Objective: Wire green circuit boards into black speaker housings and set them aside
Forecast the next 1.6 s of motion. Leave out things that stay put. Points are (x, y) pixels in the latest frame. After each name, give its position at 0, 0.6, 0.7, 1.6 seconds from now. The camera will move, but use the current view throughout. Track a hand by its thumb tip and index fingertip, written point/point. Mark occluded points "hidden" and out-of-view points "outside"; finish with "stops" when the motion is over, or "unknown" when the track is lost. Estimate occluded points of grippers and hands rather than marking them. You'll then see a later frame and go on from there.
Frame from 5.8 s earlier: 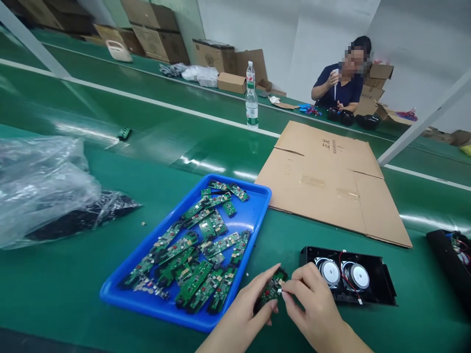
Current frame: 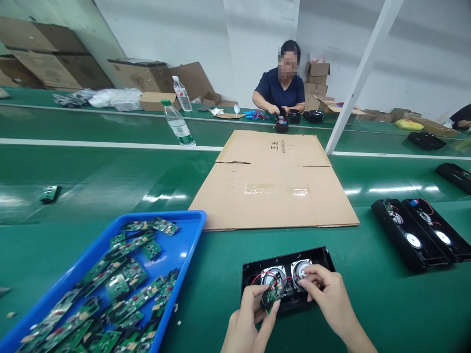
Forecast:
left hand: (274, 298)/(270, 294) (276, 299)/(277, 290) (277, 299)/(279, 289) (278, 299)/(293, 291)
right hand: (300, 278)/(298, 282) (295, 285)/(289, 294) (295, 287)/(288, 293) (295, 279)/(287, 269)

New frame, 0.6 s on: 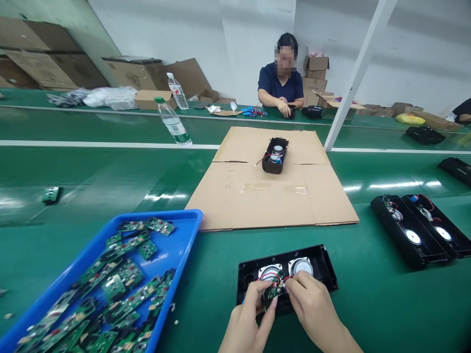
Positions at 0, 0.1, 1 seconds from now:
left hand: (272, 298)/(273, 289) (273, 298)/(275, 288) (273, 298)/(289, 291)
right hand: (291, 284)/(286, 293) (292, 286)/(285, 292) (291, 278)/(284, 268)

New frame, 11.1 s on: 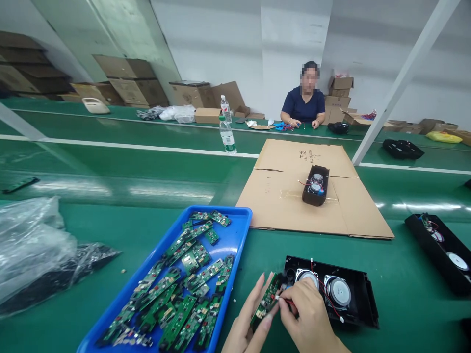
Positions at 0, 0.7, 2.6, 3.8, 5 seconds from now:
green circuit board: (268, 299) (272, 299) hidden (310, 291) (314, 301)
right hand: (284, 294)/(283, 310) (289, 294)/(285, 308) (329, 284)/(326, 286) (325, 293)/(318, 300) (324, 295)/(320, 296)

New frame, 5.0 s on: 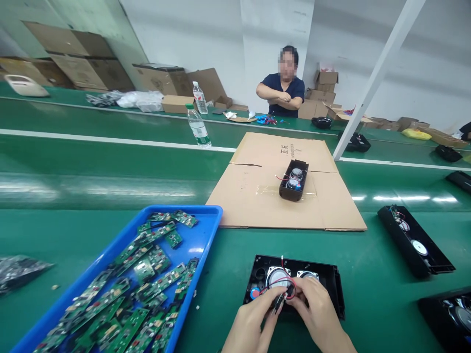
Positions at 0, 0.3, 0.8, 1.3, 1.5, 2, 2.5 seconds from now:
green circuit board: (280, 301) (277, 302) (277, 297) (278, 292) (278, 290) (281, 285) (282, 286)
right hand: (290, 295)/(287, 296) (289, 293)/(287, 299) (287, 259)/(282, 255) (302, 286)/(297, 293) (299, 296)/(288, 300) (296, 293)/(289, 302) (294, 295)/(288, 303)

